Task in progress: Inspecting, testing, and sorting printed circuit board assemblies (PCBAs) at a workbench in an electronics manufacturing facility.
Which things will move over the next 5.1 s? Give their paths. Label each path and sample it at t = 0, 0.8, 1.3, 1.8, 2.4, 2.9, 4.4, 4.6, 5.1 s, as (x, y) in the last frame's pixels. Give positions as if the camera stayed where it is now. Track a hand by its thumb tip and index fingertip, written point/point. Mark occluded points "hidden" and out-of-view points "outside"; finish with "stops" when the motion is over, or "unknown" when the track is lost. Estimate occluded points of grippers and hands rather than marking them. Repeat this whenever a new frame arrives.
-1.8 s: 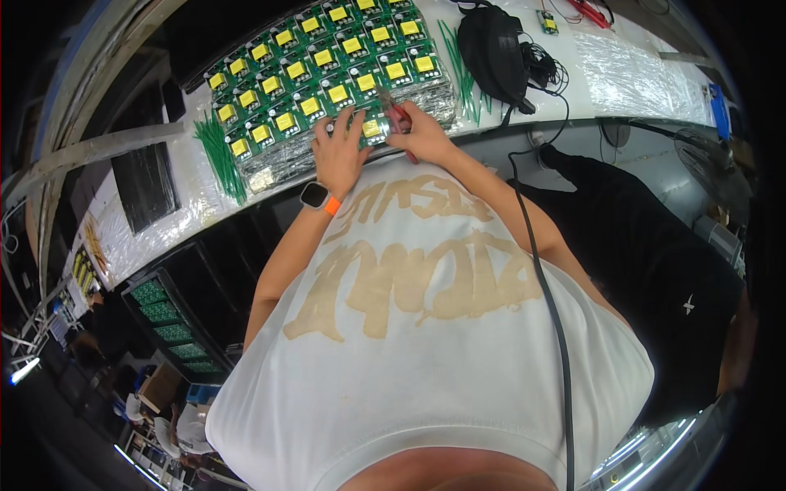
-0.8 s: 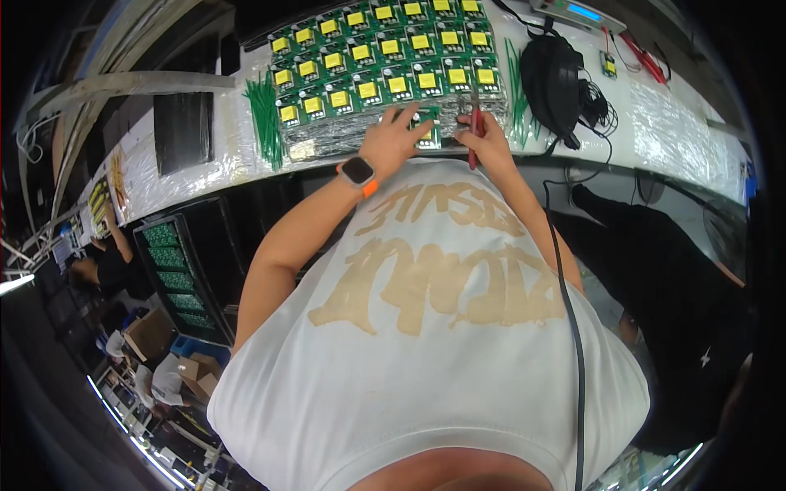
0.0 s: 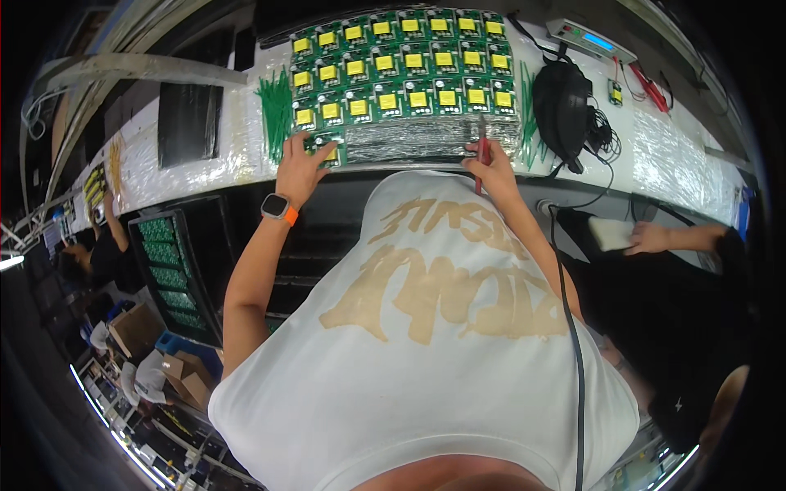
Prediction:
red-handled cutting pliers: (483, 150) (481, 147) (479, 147) (476, 147) (485, 160) (436, 127) (326, 182) (325, 201) (275, 224)
short green circuit board with two yellow transformers: (319, 151) (326, 149) (326, 149) (327, 150) (337, 137) (318, 150) stops
long green circuit board panel with four yellow transformers: hidden hidden hidden hidden hidden (347, 368) (321, 347) (286, 350) (251, 321)
thin green circuit board edge strip: hidden hidden hidden hidden hidden hidden hidden (303, 356) (266, 310)
left hand: (322, 168)/(334, 141) (327, 166)/(339, 138) (327, 165)/(342, 138) (327, 165)/(343, 139) (342, 151)/(351, 122) (298, 236)/(304, 242) (324, 353)/(320, 334) (302, 354)/(286, 327) (269, 309)/(248, 279)
right hand: (469, 162)/(472, 146) (467, 162)/(471, 146) (465, 162)/(469, 145) (462, 163)/(466, 147) (465, 147)/(463, 136) (433, 137)/(425, 131) (340, 198)/(333, 192) (332, 214)/(323, 207) (298, 245)/(288, 239)

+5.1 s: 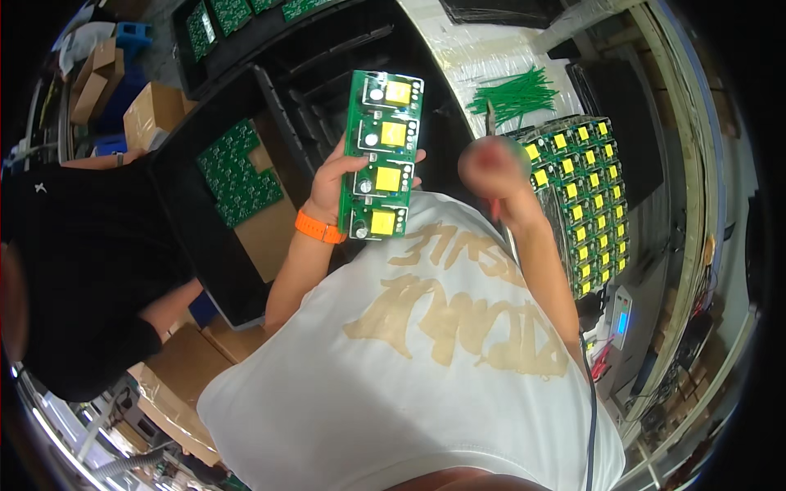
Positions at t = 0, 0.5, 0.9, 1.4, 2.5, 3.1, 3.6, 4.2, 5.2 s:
red-handled cutting pliers: (491, 147) (488, 126) (503, 134) (484, 98) (458, 175) (461, 195) (456, 197) stops
long green circuit board panel with four yellow transformers: (384, 155) (400, 170) (416, 176) (344, 103) (353, 104) (383, 95) (383, 92) (385, 98) (390, 105)
thin green circuit board edge strip: (350, 152) (385, 142) (410, 137) (377, 55) (398, 97) (418, 98) (419, 98) (422, 100) (422, 108)
left hand: (366, 159)/(381, 111) (374, 116)/(406, 122) (382, 118)/(434, 148) (362, 109)/(362, 78) (348, 118)/(341, 66) (364, 111)/(362, 59) (363, 110)/(360, 59) (363, 112)/(360, 61) (376, 118)/(369, 61)
right hand: (478, 181)/(467, 160) (483, 146)/(469, 107) (496, 155)/(475, 106) (468, 125)/(462, 80) (465, 214)/(446, 166) (479, 238)/(446, 199) (475, 238)/(441, 201) (477, 241)/(444, 204) (469, 244)/(447, 211)

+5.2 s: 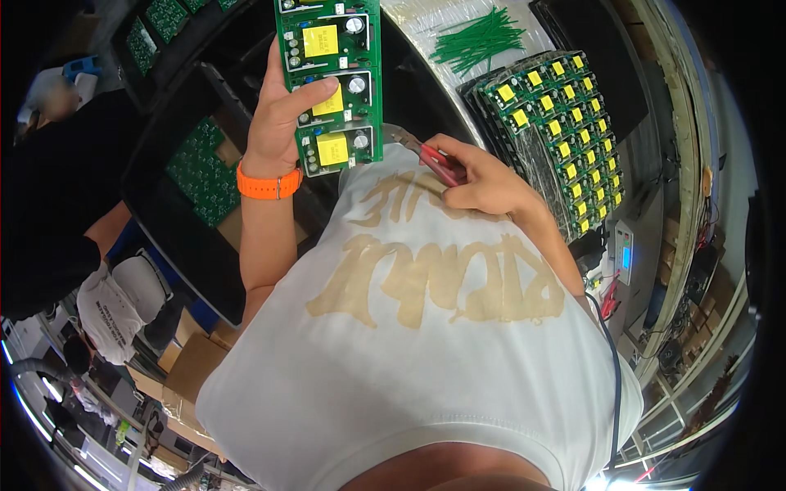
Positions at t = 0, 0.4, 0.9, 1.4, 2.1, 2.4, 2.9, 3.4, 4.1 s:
red-handled cutting pliers: (427, 153) (434, 164) (432, 159) (430, 155) (423, 146) (421, 146) (442, 137) (433, 141) (427, 139)

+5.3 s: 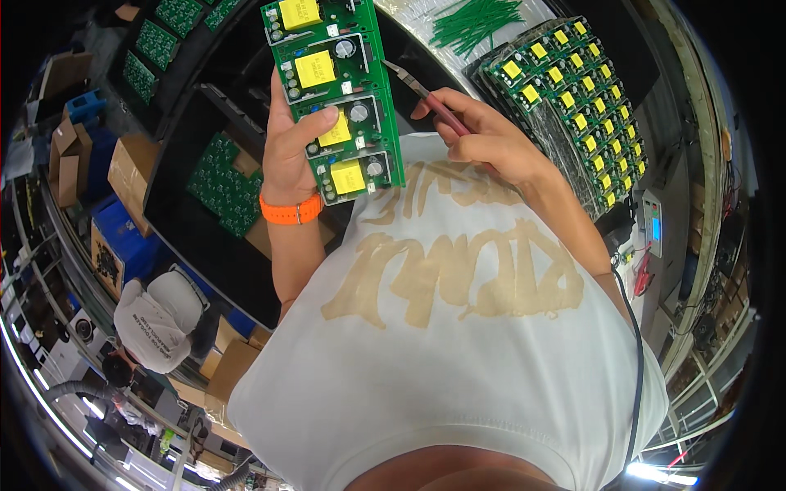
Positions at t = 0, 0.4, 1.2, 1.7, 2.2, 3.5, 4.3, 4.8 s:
red-handled cutting pliers: (431, 101) (430, 95) (447, 76) (438, 74) (440, 73) (446, 70) (492, 42) (541, 29)
long green circuit board panel with four yellow transformers: (335, 95) (340, 92) (341, 98) (348, 104) (349, 104) (370, 89) (350, 90) (386, 86)
thin green circuit board edge strip: (387, 86) (390, 82) (390, 89) (399, 96) (400, 97) hidden (457, 84) hidden
left hand: (332, 121)/(306, 54) (343, 117)/(308, 53) (339, 126)/(312, 60) (344, 134)/(318, 60) (345, 134)/(315, 56) (378, 116)/(334, 48) (329, 91)/(349, 69) (348, 78)/(372, 58)
right hand: (454, 151)/(419, 119) (451, 144)/(426, 104) (459, 119)/(426, 87) (455, 120)/(418, 87) (457, 122)/(426, 92) (452, 109)/(432, 63) (491, 63)/(488, 45) (515, 29)/(519, 40)

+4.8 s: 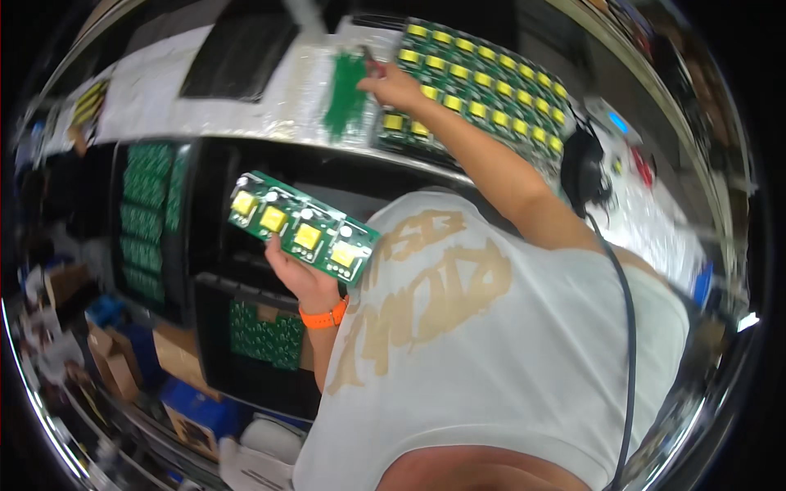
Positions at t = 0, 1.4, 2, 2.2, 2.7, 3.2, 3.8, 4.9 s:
red-handled cutting pliers: (373, 69) (505, 153) (505, 151) (509, 153) (514, 150) (516, 152) (482, 196) (433, 186)
long green circuit board panel with four yellow transformers: (301, 227) (461, 159) (460, 153) (460, 154) (461, 154) (460, 154) (474, 147) (474, 147)
left hand: (274, 242)/(278, 215) (434, 167)/(432, 170) (434, 163)/(431, 170) (432, 162)/(430, 168) (427, 164)/(426, 169) (427, 163)/(426, 168) (431, 150)/(450, 130) (427, 148)/(455, 132)
right hand: (355, 92)/(370, 92) (498, 174)/(506, 149) (500, 174)/(505, 148) (502, 170)/(507, 146) (508, 165)/(507, 147) (509, 162)/(507, 146) (479, 213)/(472, 197) (426, 197)/(421, 189)

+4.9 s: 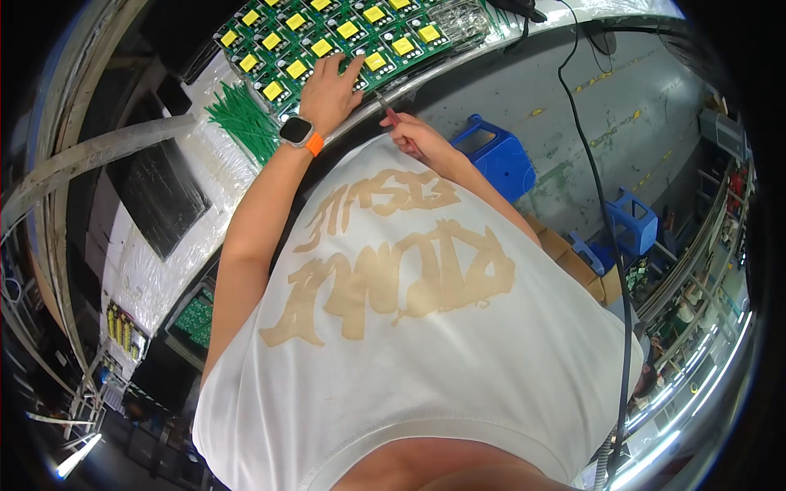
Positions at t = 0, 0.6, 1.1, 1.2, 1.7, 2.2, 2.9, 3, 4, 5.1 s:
red-handled cutting pliers: (392, 117) (387, 119) (382, 120) (382, 121) (383, 123) (381, 120) (413, 111) (413, 111) (406, 106) (402, 109)
left hand: (355, 91)/(361, 58) (348, 93)/(364, 64) (349, 92)/(363, 67) (350, 89)/(362, 67) (354, 79)/(350, 70) (360, 83)/(351, 68) (377, 72)/(369, 54) (382, 69)/(375, 50) (387, 66)/(383, 47) (384, 68)/(385, 47)
right hand: (395, 132)/(385, 128) (395, 137)/(380, 130) (391, 142)/(375, 134) (391, 142)/(375, 134) (391, 145)/(373, 134) (387, 139)/(379, 133) (413, 129)/(405, 124) (414, 128)/(405, 122) (412, 125)/(396, 115) (410, 131)/(397, 118)

